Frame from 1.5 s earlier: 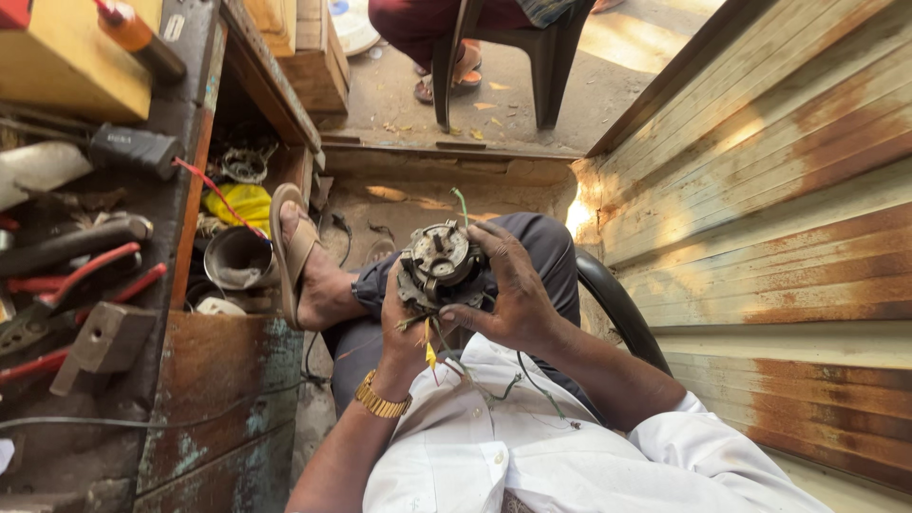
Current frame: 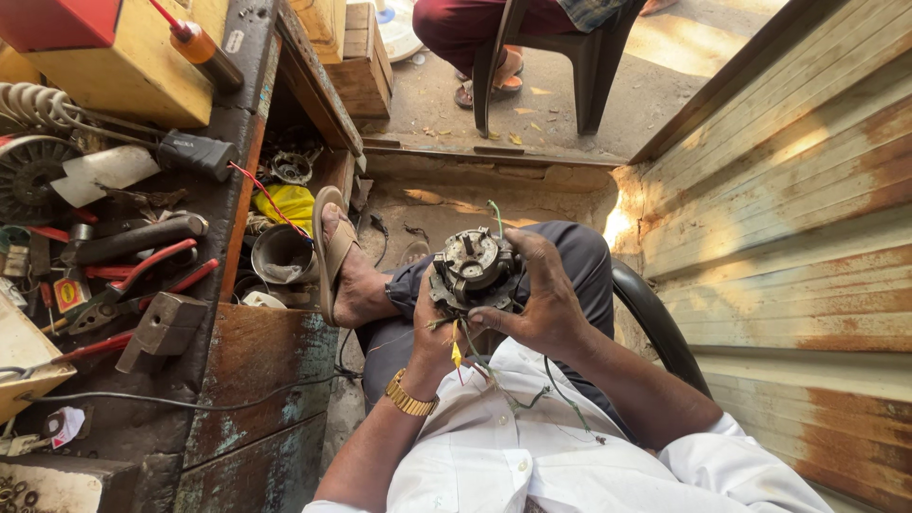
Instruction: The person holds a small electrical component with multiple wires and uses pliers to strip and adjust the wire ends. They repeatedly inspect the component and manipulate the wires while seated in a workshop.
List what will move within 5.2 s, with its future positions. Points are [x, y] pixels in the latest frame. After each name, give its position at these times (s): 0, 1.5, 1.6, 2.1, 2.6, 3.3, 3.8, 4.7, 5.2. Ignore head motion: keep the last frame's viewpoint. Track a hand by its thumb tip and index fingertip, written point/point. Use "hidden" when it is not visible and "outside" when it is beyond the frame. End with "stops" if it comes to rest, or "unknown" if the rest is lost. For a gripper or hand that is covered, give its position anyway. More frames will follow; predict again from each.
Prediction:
small electric motor with wires: [475, 271] [497, 285] [497, 284] [498, 213] [417, 115] [478, 201] [579, 253] [474, 242] [462, 243]
left hand: [488, 319]/[453, 254] [507, 338]/[486, 264] [507, 336]/[486, 264] [498, 253]/[484, 205] [427, 140]/[407, 122] [481, 235]/[468, 191] [581, 315]/[546, 216] [468, 253]/[475, 237] [469, 268]/[464, 244]
right hand: [474, 321]/[507, 235] [495, 337]/[540, 259] [493, 335]/[536, 258] [492, 252]/[529, 183] [420, 148]/[439, 83] [473, 239]/[508, 163] [562, 306]/[637, 216] [468, 270]/[486, 211] [457, 270]/[475, 208]

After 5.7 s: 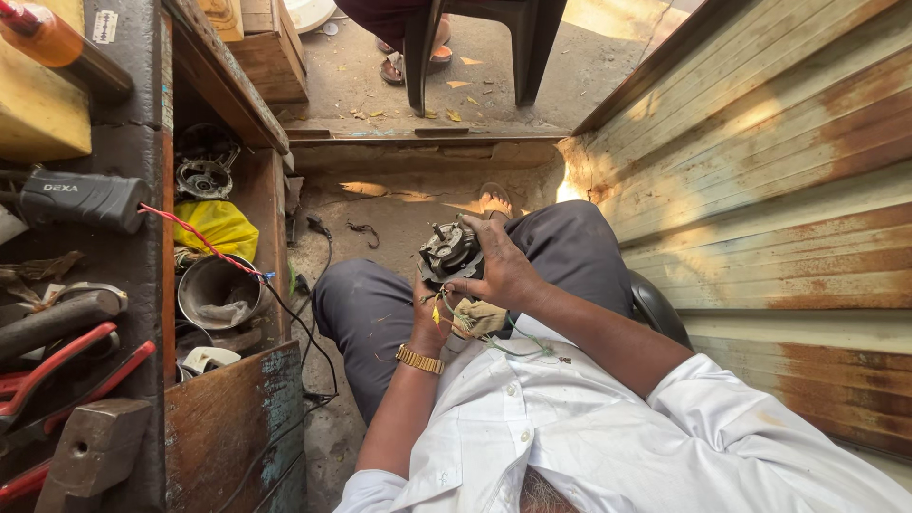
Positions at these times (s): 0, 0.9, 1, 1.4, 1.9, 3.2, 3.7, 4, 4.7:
small electric motor with wires: [450, 252] [452, 253] [453, 250] [452, 252] [452, 252] [455, 252] [455, 251] [459, 247] [328, 260]
left hand: [456, 278]/[443, 250] [459, 283]/[446, 251] [460, 281]/[446, 250] [459, 282]/[445, 250] [456, 279]/[444, 249] [458, 278]/[444, 249] [462, 277]/[445, 247] [458, 261]/[455, 239] [381, 298]/[272, 275]
right hand: [448, 290]/[465, 216] [454, 287]/[470, 215] [454, 286]/[469, 216] [453, 287]/[465, 215] [454, 285]/[465, 216] [454, 286]/[467, 216] [454, 286]/[468, 214] [461, 278]/[476, 211] [418, 201]/[405, 136]

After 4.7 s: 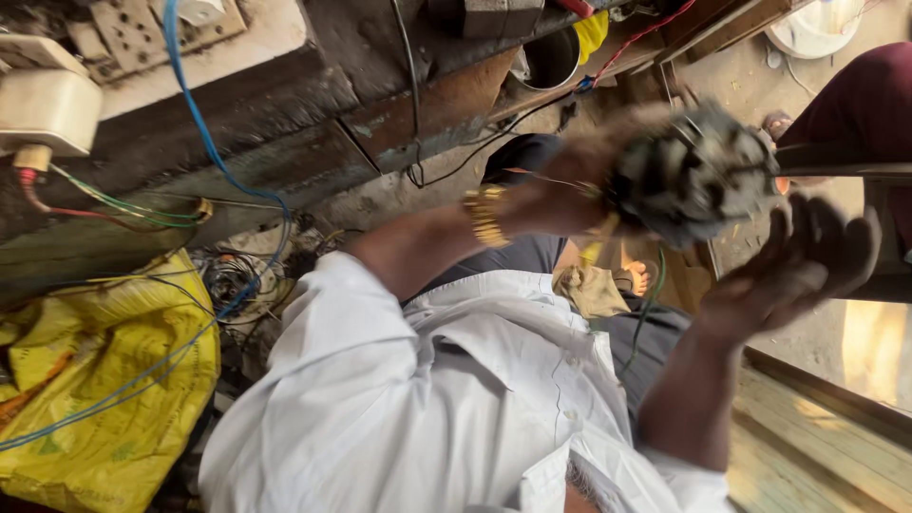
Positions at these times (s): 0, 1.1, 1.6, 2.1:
small electric motor with wires: [694, 177] [414, 91] [353, 40] [477, 207]
stepped metal block: [502, 14] [431, 4] outside hidden
left hand: [646, 237]/[666, 125] [431, 166]/[386, 46] [451, 119]/[402, 5] [445, 219]/[428, 139]
right hand: [775, 249]/[842, 216] [455, 44]/outside outside unknown

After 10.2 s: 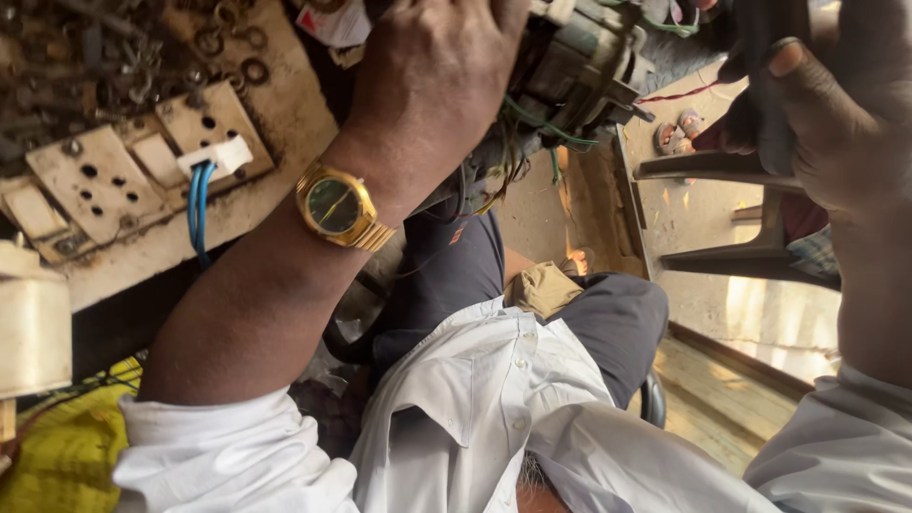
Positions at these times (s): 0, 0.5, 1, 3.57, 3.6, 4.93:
small electric motor with wires: [577, 68] [574, 88] [578, 88] [592, 98] [594, 98] [579, 63]
hammer with black handle: [772, 78] [715, 84] [692, 93] [764, 107] [762, 108] hidden
left hand: [478, 9]/outside [483, 23]/outside [486, 20]/[495, 16] [522, 25]/outside [521, 27]/outside [487, 19]/outside
right hand: [780, 57]/outside [728, 84]/[710, 29] [743, 97]/[713, 100] [773, 142]/[803, 32] [773, 142]/[800, 36] unknown

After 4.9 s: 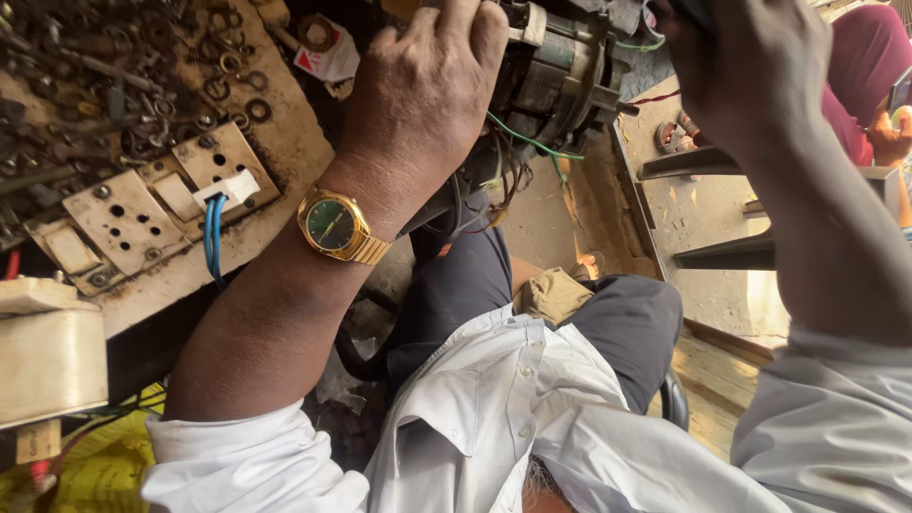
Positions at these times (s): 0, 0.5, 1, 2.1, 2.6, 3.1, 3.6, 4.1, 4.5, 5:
small electric motor with wires: [559, 74] [552, 88] [535, 95] [521, 73] [517, 77] [543, 61] [558, 62] [587, 51] [583, 50] [563, 68]
left hand: [469, 40]/outside [444, 54]/[454, 20] [465, 108]/outside [476, 135]/[474, 12] [454, 139]/[470, 11] [440, 41]/[446, 25] [453, 52]/outside [513, 24]/outside [492, 21]/outside [456, 55]/outside

